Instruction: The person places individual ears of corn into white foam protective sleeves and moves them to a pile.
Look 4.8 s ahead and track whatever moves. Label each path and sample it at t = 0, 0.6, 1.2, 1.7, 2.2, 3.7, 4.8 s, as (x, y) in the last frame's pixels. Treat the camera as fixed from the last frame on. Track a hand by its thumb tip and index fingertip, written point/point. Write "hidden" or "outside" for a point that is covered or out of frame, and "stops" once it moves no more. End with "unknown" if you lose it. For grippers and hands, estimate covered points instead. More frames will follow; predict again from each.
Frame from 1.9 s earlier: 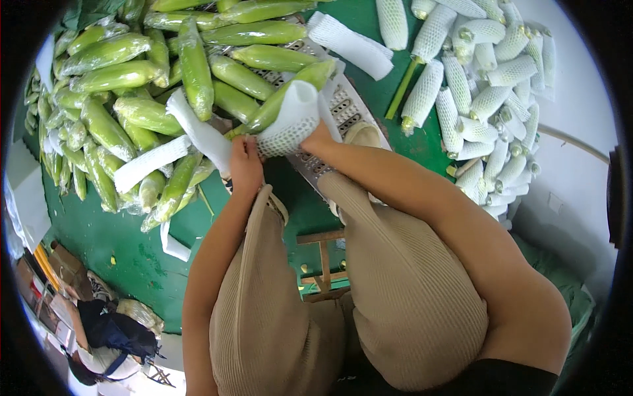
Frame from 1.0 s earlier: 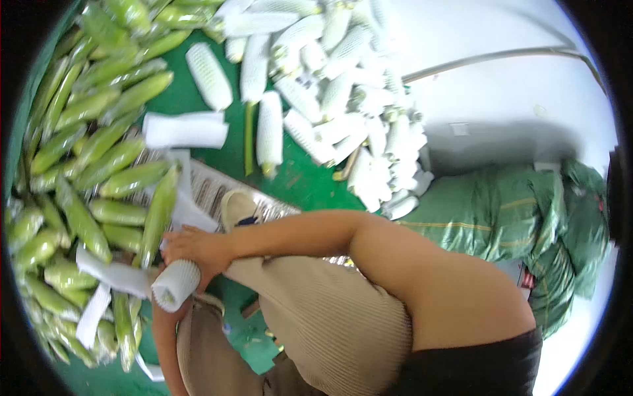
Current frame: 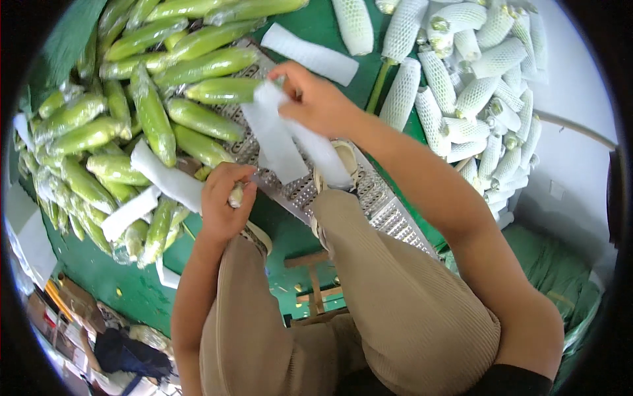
plastic-wrapped ear of corn: (236, 193) (207, 195) (193, 194) (215, 192) (236, 176) hidden hidden
white foam net sleeve: (309, 139) (270, 205) (279, 245) (237, 170) (235, 178) hidden hidden
plastic-wrapped ear of corn: (203, 148) (203, 148) (203, 148) (203, 148) (203, 148) (203, 148) (191, 137)
white foam net sleeve: (168, 177) (168, 177) (168, 177) (168, 177) (168, 177) (202, 184) (252, 190)
left hand: (255, 183)/(248, 174) (222, 185)/(216, 176) (221, 201)/(214, 185) (197, 203)/(206, 192) (218, 189)/(214, 189) (187, 180)/(161, 155) (218, 159)/(227, 146)
right hand: (283, 112)/(272, 87) (241, 200)/(230, 175) (206, 191)/(204, 175) (229, 166)/(226, 154) (238, 167)/(235, 158) (355, 126)/(350, 103) (281, 166)/(281, 155)

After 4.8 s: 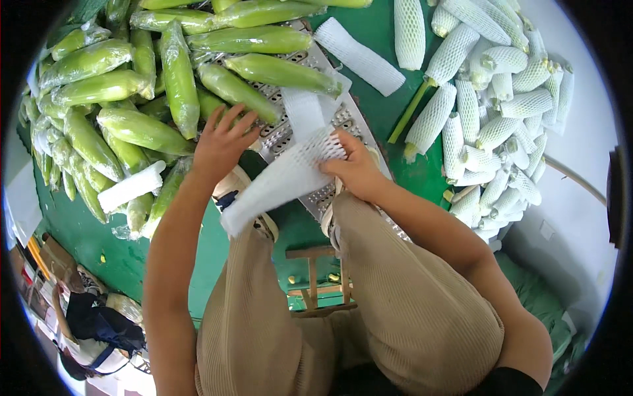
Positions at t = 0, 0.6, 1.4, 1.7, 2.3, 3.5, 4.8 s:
plastic-wrapped ear of corn: (220, 112) (259, 155) (273, 167) (263, 155) (238, 164) (308, 144) (360, 112)
white foam net sleeve: (282, 180) (336, 223) (270, 162) (259, 153) (238, 163) (306, 144) (364, 109)
left hand: (242, 140)/(255, 128) (269, 173)/(277, 158) (237, 175)/(253, 160) (228, 171)/(236, 153) (238, 173)/(227, 152) (310, 170)/(289, 130) (316, 177)/(296, 124)
right hand: (316, 161)/(315, 149) (307, 145)/(292, 135) (278, 135)/(278, 137) (275, 131)/(273, 131) (250, 192)/(249, 142) (290, 186)/(297, 138) (383, 91)/(351, 88)

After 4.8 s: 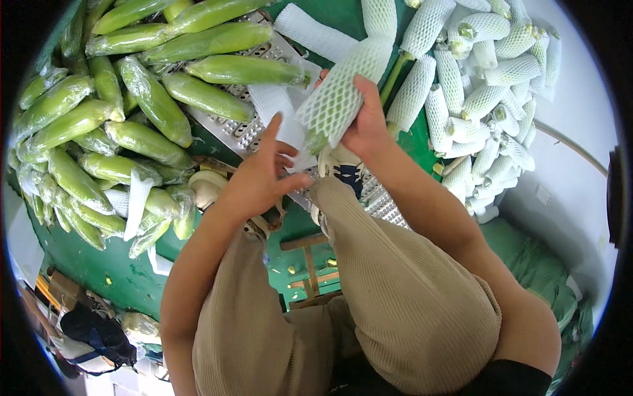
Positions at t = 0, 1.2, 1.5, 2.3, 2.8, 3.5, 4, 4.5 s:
plastic-wrapped ear of corn: (184, 210) (177, 206) (207, 244) (244, 168) (276, 146) (266, 146) (236, 152) (302, 184)
white foam net sleeve: (277, 117) (285, 126) (318, 141) (282, 206) (390, 128) (277, 122) (232, 152) (306, 184)
left hand: (301, 174)/(272, 120) (202, 218)/(192, 225) (221, 236)/(196, 244) (265, 148)/(252, 136) (282, 165)/(289, 144) (228, 152)/(235, 134) (231, 145)/(225, 132) (272, 141)/(279, 121)
right hand: (359, 74)/(326, 74) (292, 134)/(301, 118) (330, 149)/(318, 132) (288, 177)/(276, 133) (312, 136)/(296, 104) (282, 114)/(271, 107) (258, 120)/(253, 115) (333, 194)/(328, 155)

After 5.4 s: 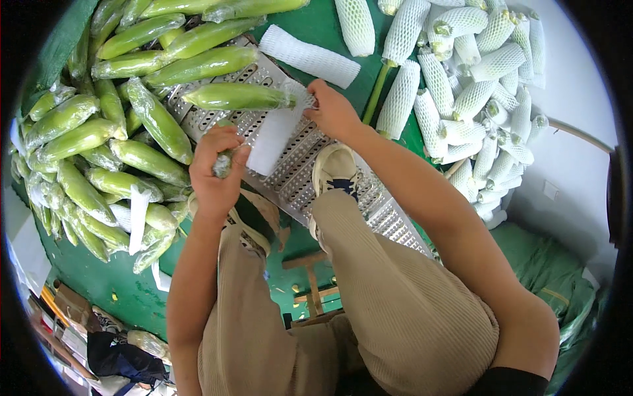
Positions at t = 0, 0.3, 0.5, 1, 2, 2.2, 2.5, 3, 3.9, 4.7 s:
plastic-wrapped ear of corn: (224, 158) (208, 152) (227, 161) (217, 153) (219, 135) (215, 162) (287, 122) (494, 101) stops
white foam net sleeve: (278, 129) (317, 150) (302, 199) (235, 211) (217, 121) (214, 159) (284, 119) (494, 102) stops
plastic-wrapped ear of corn: (159, 121) (159, 121) (159, 121) (159, 121) (159, 121) (159, 121) (154, 112) (182, 139) (210, 166) (263, 150)
white foam net sleeve: (310, 56) (310, 56) (310, 56) (310, 56) (310, 56) (310, 56) (310, 56) (310, 56) (310, 210) (407, 223)
left hand: (245, 145)/(236, 146) (230, 145)/(221, 143) (259, 159)/(248, 126) (245, 141)/(239, 134) (192, 147)/(203, 133) (216, 152)/(201, 143) (207, 124)/(185, 104) (195, 133)/(182, 120) (235, 164)/(222, 144) (268, 176)/(278, 161)
right hand: (303, 110)/(309, 92) (355, 117)/(354, 103) (328, 147)/(319, 129) (263, 153)/(256, 140) (230, 110)/(224, 110) (225, 151)/(212, 125) (320, 158)/(316, 122) (355, 83)/(362, 60) (262, 178)/(237, 142) (303, 149)/(291, 127)

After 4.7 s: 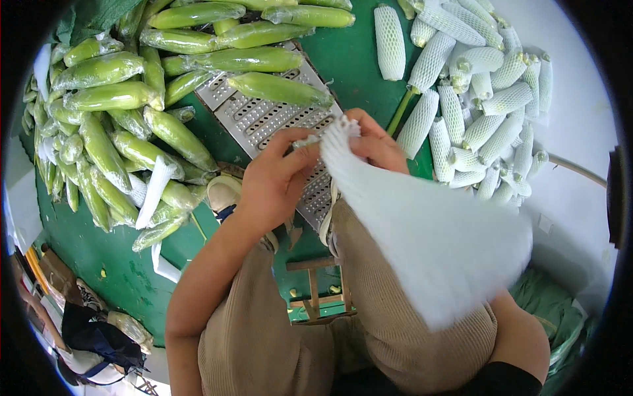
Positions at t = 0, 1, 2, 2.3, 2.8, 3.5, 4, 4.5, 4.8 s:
plastic-wrapped ear of corn: (307, 145) (291, 148) hidden hidden hidden hidden hidden hidden hidden
white foam net sleeve: (425, 228) (300, 127) hidden hidden hidden hidden hidden hidden hidden
plastic-wrapped ear of corn: (280, 90) (280, 90) (280, 90) (280, 90) (280, 90) (272, 88) (288, 110) (241, 145) (212, 187)
white foam net sleeve: (154, 192) (154, 192) (188, 170) (276, 210) (303, 210) (334, 175) (388, 139) (245, 133) (205, 216)
left hand: (309, 169)/(322, 156) (264, 152)/(260, 151) (197, 168)/(186, 149) (249, 145)/(246, 134) (279, 160)/(289, 146) (312, 107)/(328, 92) (284, 127)/(302, 116) (210, 130)/(235, 110) (193, 169)/(210, 151)
right hand: (353, 147)/(343, 127) (306, 156)/(302, 140) (400, 113)/(398, 99) (259, 167)/(247, 140) (292, 163)/(296, 149) (337, 129)/(332, 130) (325, 78)/(316, 75) (277, 81)/(271, 85) (226, 141)/(224, 142)

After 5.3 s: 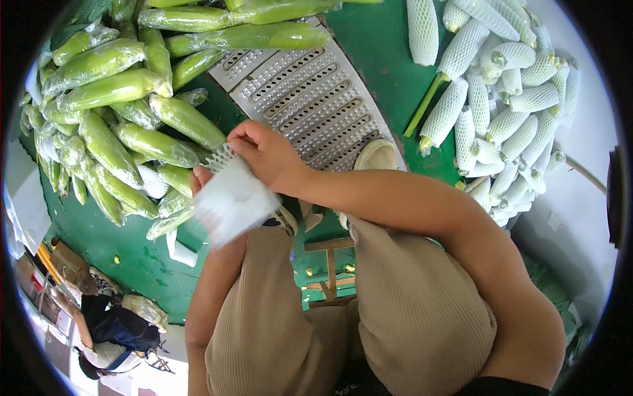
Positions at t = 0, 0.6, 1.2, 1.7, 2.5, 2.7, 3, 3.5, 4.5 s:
plastic-wrapped ear of corn: (232, 196) (236, 186) (233, 184) (235, 164) (290, 148) (287, 149) (306, 140) hidden hidden
white foam net sleeve: (234, 198) (238, 180) (230, 195) (230, 162) (289, 145) (284, 147) (304, 136) hidden hidden
plastic-wrapped ear of corn: (175, 202) (175, 202) (175, 202) (175, 202) (175, 202) (194, 218) (212, 226) (191, 249) (368, 187)
white foam net sleeve: (179, 250) (179, 250) (179, 250) (179, 250) (179, 250) (179, 250) (179, 250) (179, 250) (271, 136)
left hand: (200, 178)/(208, 163) (198, 168)/(205, 159) (231, 157)/(228, 151) (242, 159)/(234, 147) (181, 208)/(173, 186) (199, 223)/(187, 203) (235, 235)/(212, 217) (193, 268)/(184, 252) (270, 182)/(291, 149)
right hand: (234, 144)/(234, 142) (237, 136)/(235, 134) (240, 134)/(237, 132) (270, 160)/(244, 132) (287, 120)/(310, 109) (268, 152)/(288, 108) (301, 139)/(302, 107) (516, 160)/(504, 153) (307, 142)/(290, 111)

